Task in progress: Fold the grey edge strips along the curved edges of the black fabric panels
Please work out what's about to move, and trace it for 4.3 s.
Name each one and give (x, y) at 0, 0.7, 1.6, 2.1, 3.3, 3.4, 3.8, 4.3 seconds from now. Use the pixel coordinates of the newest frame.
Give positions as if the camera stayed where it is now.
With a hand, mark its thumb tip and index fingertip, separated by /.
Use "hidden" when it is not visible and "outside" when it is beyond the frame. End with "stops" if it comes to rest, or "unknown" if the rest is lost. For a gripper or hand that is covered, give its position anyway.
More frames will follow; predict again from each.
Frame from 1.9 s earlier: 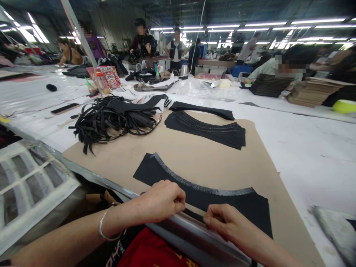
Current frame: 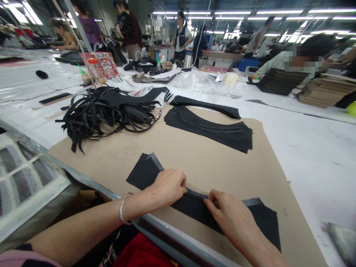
thin black strip: (195, 196) (194, 197) (202, 201) (196, 198) (195, 199) stops
left hand: (182, 189)/(183, 191) (182, 189)/(183, 191) (193, 207)/(201, 207) (187, 208)/(205, 205) (208, 214)/(222, 209) (209, 215)/(223, 208) (208, 218)/(227, 208) (211, 216)/(229, 208)
right hand: (209, 198)/(211, 209) (209, 199)/(210, 209) (210, 201)/(213, 204) (231, 206)/(234, 214) (227, 205)/(238, 211) (233, 207)/(242, 211) (255, 211)/(255, 212) (253, 209)/(255, 211)

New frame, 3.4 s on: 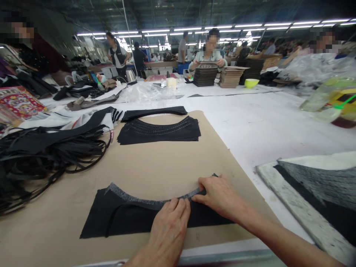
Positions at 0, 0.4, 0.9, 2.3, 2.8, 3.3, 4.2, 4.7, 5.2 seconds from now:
thin black strip: (164, 208) (164, 209) (163, 209) (162, 208) (163, 209) (160, 210) (157, 209) (141, 210) (131, 205)
left hand: (179, 217)/(189, 202) (181, 219)/(192, 199) (182, 216)/(193, 198) (186, 215)/(194, 197) (193, 217)/(195, 198) (149, 207)/(157, 198) (129, 200)/(126, 197) (132, 202)/(127, 195) (113, 195)/(113, 190)
right hand: (196, 195)/(204, 194) (212, 188)/(213, 189) (211, 186)/(212, 188) (215, 180)/(217, 184) (213, 182)/(216, 186) unknown

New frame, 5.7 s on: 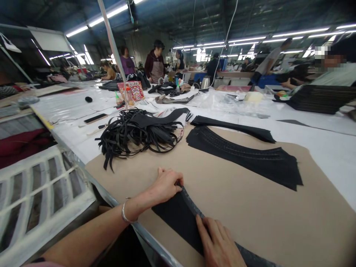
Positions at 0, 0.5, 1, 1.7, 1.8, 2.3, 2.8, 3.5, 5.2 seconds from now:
curved black fabric panel with grey edge: (196, 234) (196, 234) (196, 234) (196, 234) (196, 234) (189, 229) (191, 231) (190, 231) (166, 180)
thin black strip: (197, 220) (196, 219) (196, 216) (192, 213) hidden hidden hidden hidden hidden
left hand: (181, 188)/(182, 187) (180, 188)/(182, 185) (179, 186)/(178, 180) (172, 182)/(181, 181) (174, 180)/(184, 176) (177, 186)/(182, 186) (177, 183)/(180, 188) (170, 176)/(176, 184) (188, 199)/(186, 195)
right hand: (214, 239)/(197, 217) (213, 239)/(197, 217) (192, 216)/(182, 195) (191, 208)/(182, 194) (189, 202)/(184, 191) (185, 195)/(185, 191) (187, 196)/(182, 193) (190, 203)/(179, 192) unknown

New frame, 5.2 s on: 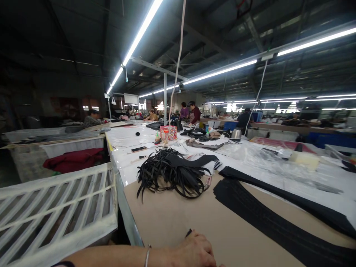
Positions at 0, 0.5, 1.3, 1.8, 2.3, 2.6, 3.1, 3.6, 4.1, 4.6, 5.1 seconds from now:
curved black fabric panel with grey edge: (189, 234) (194, 239) outside outside outside outside outside outside outside outside outside

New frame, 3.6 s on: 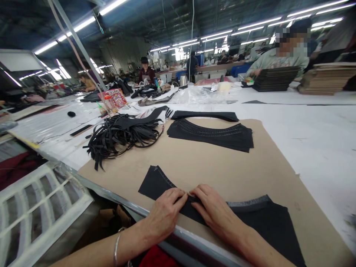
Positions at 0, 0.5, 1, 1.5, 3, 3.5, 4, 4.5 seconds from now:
left hand: (178, 207)/(191, 198) (189, 200)/(195, 198) (189, 199)/(199, 204) (188, 201)/(199, 203) (194, 213)/(206, 209) (193, 202)/(202, 206) (195, 209)/(206, 204) (196, 213)/(209, 205)
right hand: (197, 203)/(191, 201) (202, 204)/(200, 202) (208, 207)/(206, 204) (210, 207)/(209, 207) (213, 210)/(208, 208) (212, 208)/(206, 207) (216, 209)/(213, 213) (222, 210)/(216, 216)

